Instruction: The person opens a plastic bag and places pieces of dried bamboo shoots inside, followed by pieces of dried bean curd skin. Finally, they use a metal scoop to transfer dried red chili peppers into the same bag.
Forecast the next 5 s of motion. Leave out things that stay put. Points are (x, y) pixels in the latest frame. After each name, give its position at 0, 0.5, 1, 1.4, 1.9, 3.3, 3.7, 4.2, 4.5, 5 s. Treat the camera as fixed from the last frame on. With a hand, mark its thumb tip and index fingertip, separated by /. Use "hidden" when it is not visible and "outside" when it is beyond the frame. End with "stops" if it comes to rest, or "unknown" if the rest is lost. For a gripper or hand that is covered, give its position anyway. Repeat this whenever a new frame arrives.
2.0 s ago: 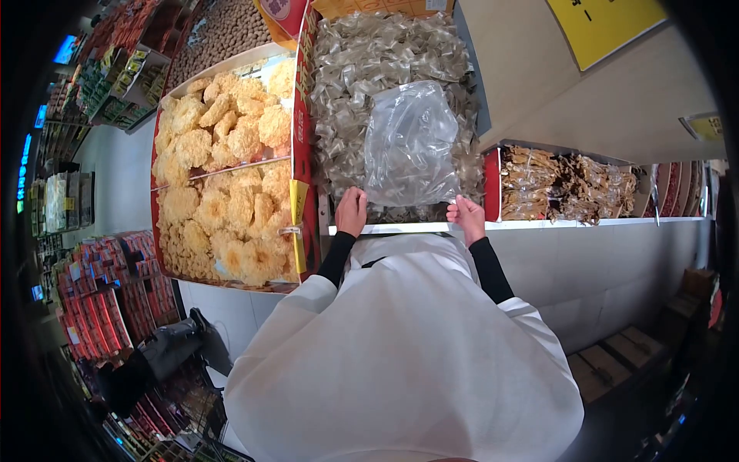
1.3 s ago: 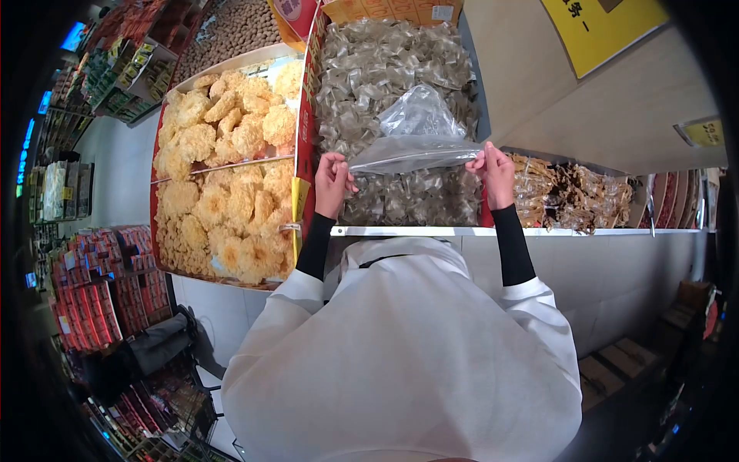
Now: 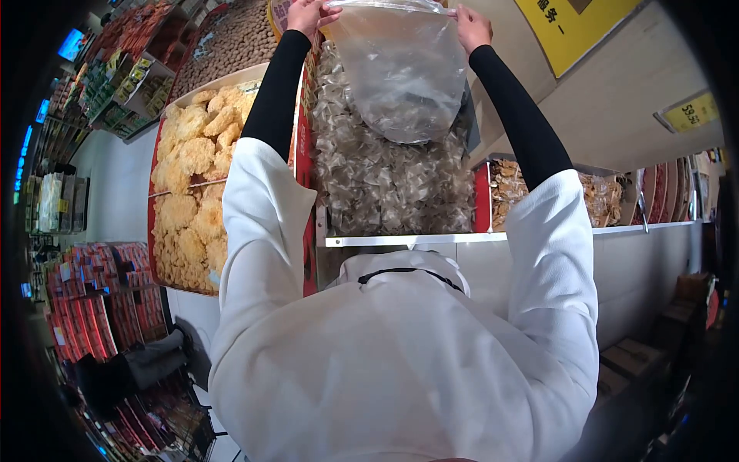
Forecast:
large clear plastic bag: (401, 69) (410, 30) (435, 96) (446, 115) (499, 169) stops
left hand: (319, 0)/outside (298, 60)/(296, 40) (383, 150)/(387, 144) (410, 156)/(410, 153) (412, 182)/(394, 160) (610, 278)/(610, 280) (646, 209)/(646, 208) (644, 147)/(639, 154) (650, 155)/(648, 157) (647, 153)/(644, 157)
right hand: (459, 7)/(454, 13) (511, 57)/(502, 59) (479, 161)/(475, 163) (471, 190)/(471, 186) (509, 301)/(505, 299) (580, 306)/(577, 307) (624, 251)/(622, 250) (641, 232)/(639, 233) (649, 229)/(648, 229) (657, 223)/(655, 224)

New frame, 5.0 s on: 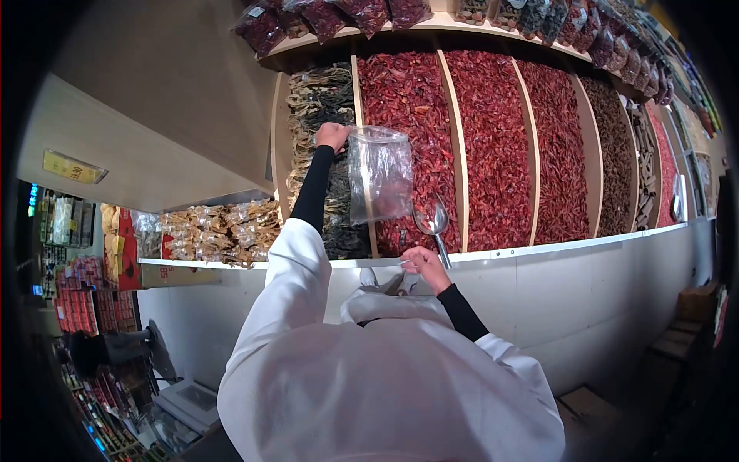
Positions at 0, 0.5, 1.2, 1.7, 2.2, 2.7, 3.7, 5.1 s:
small clear zip bag: (380, 174) (399, 181) (383, 249) (375, 290) (386, 287) (390, 258) (422, 277) (390, 238)
left hand: (351, 126)/(346, 137) (361, 216)/(360, 217) (348, 271)/(353, 269) (326, 290)/(335, 287) (342, 298)/(350, 300) (354, 263)/(366, 264) (415, 270)/(429, 279) (359, 246)/(373, 233)
right hand: (411, 254)/(405, 256) (451, 208)/(452, 196) (414, 257)/(413, 259) (414, 296)/(411, 294) (417, 287)/(415, 288) (453, 268)/(456, 262) (448, 256)/(437, 255) (441, 259)/(438, 260)

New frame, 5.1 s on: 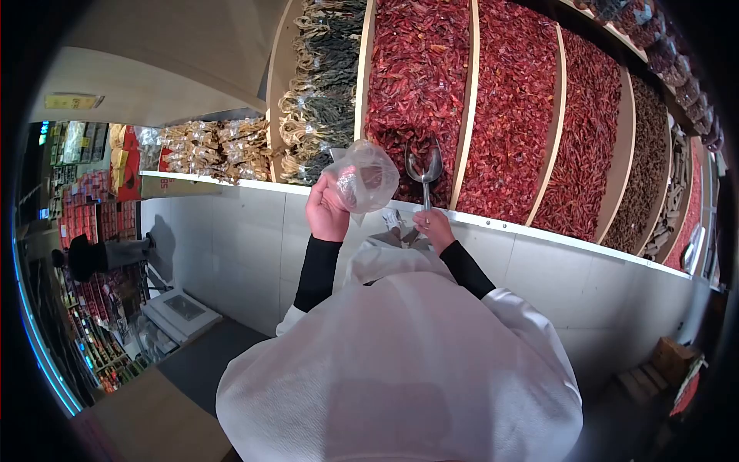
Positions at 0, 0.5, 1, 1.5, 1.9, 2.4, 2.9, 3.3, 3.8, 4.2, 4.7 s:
small clear zip bag: (364, 177) (331, 152) (325, 142) (333, 142) (341, 119) (348, 116) (356, 118) (344, 119) (342, 142) (360, 149) (343, 145)
metal scoop: (424, 164) (416, 152) (422, 135) (414, 150) (422, 156) (432, 161) (418, 164) (398, 161) (382, 160) (386, 158) (368, 148)
portion of dried red chili peppers: hidden hidden (413, 123) (408, 141) (417, 147) (426, 154) (411, 159) (393, 161) (379, 160) (378, 158) (344, 141)
left hand: (320, 179)/(336, 168) (295, 151)/(306, 151) (294, 136)/(304, 133) (304, 129)/(312, 130) (336, 107)/(345, 115) (356, 109)/(362, 117) (370, 115)/(376, 123) (374, 129)/(376, 139) (356, 141)/(359, 147) (345, 130)/(352, 141) (316, 120)/(327, 129)
right hand: (423, 211)/(420, 211) (421, 175)/(412, 182) (416, 155)/(423, 161) (420, 175)/(411, 188) (428, 182)/(423, 196) (444, 190)/(440, 209) (435, 193)/(435, 213) (414, 181)/(419, 197) (398, 172)/(409, 184) (400, 169)/(415, 180) (383, 163)/(397, 166)

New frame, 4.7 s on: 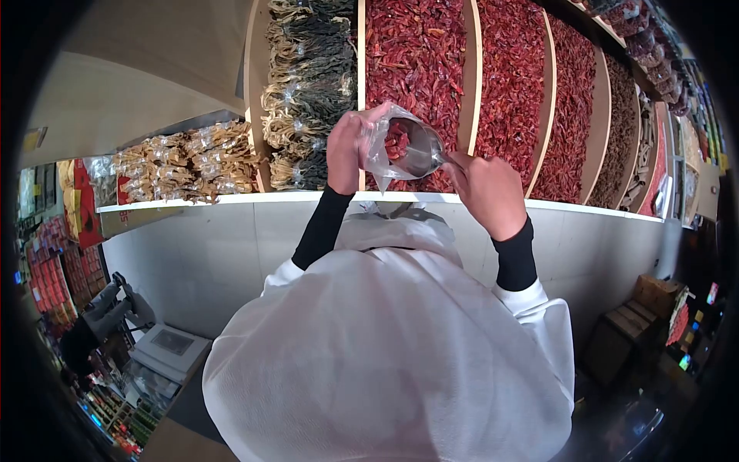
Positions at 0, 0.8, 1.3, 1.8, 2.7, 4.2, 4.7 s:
small clear zip bag: (390, 146) (376, 116) (357, 113) (369, 114) (367, 118) (359, 122) (347, 115)
metal scoop: (415, 147) (420, 122) (456, 156) (440, 148) (428, 149) (377, 125) (395, 118)
portion of dried red chili peppers: (396, 142) (374, 109) (362, 112) stops
left hand: (353, 117)/(366, 127) (346, 98)/(356, 105) (316, 88)/(328, 87) (339, 94)/(350, 92) (344, 102)/(354, 109) (330, 111)/(345, 111) (318, 102)/(332, 97)
right hand: (450, 166)/(460, 168) (458, 145)/(462, 148) (481, 181)/(479, 180) (459, 174)/(458, 173) (447, 176)/(448, 186) (408, 140)/(420, 141) (446, 151)/(449, 149)

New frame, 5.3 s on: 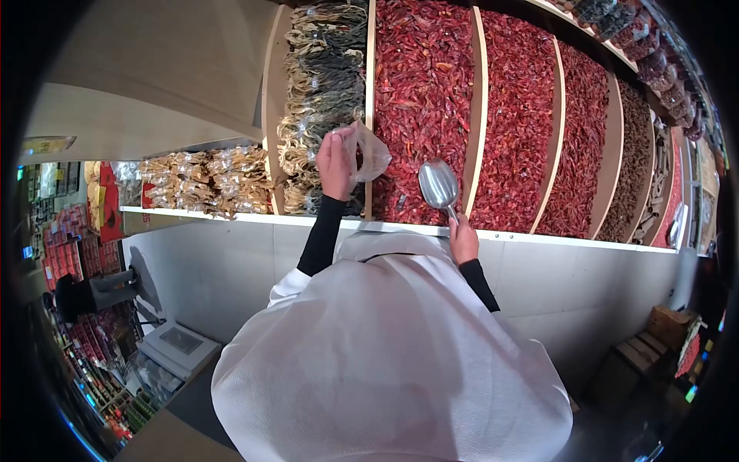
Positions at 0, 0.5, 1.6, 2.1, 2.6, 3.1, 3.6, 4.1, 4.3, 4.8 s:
metal scoop: (439, 185) (426, 160) (419, 165) (401, 176) (376, 170) (392, 170) (445, 185) (441, 163) (436, 156) (432, 149)
right hand: (452, 220)/(457, 222) (438, 190)/(440, 194) (443, 204)/(445, 206) (435, 208)/(438, 210) (404, 190)/(410, 188) (434, 203)/(438, 188) (459, 220)/(464, 224) (451, 199)/(454, 202) (445, 188)/(447, 192) (439, 177)/(442, 182)

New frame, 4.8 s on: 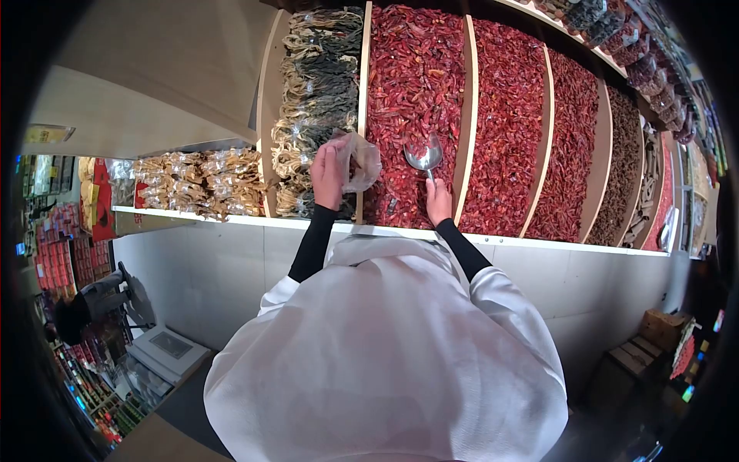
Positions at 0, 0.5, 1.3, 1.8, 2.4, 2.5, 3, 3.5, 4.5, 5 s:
metal scoop: (423, 154) (428, 156) (428, 168) (401, 179) (361, 168) (357, 164) (401, 161) (433, 185) (413, 155) (421, 166)
left hand: (330, 146)/(342, 144) (333, 144)/(347, 140) (334, 141)/(348, 144) (347, 143)/(361, 148) (333, 156)/(348, 160) (329, 156)/(343, 164) (314, 150)/(332, 152) (327, 138)/(348, 136) (319, 145)/(339, 143) (329, 150)/(343, 159)
right hand: (429, 181)/(432, 186) (438, 190)/(438, 198) (441, 208)/(441, 214) (429, 213)/(433, 214) (384, 177)/(398, 180) (380, 173)/(397, 178) (440, 186)/(447, 186) (448, 214)/(453, 214) (425, 187)/(428, 188) (431, 197)/(433, 199)

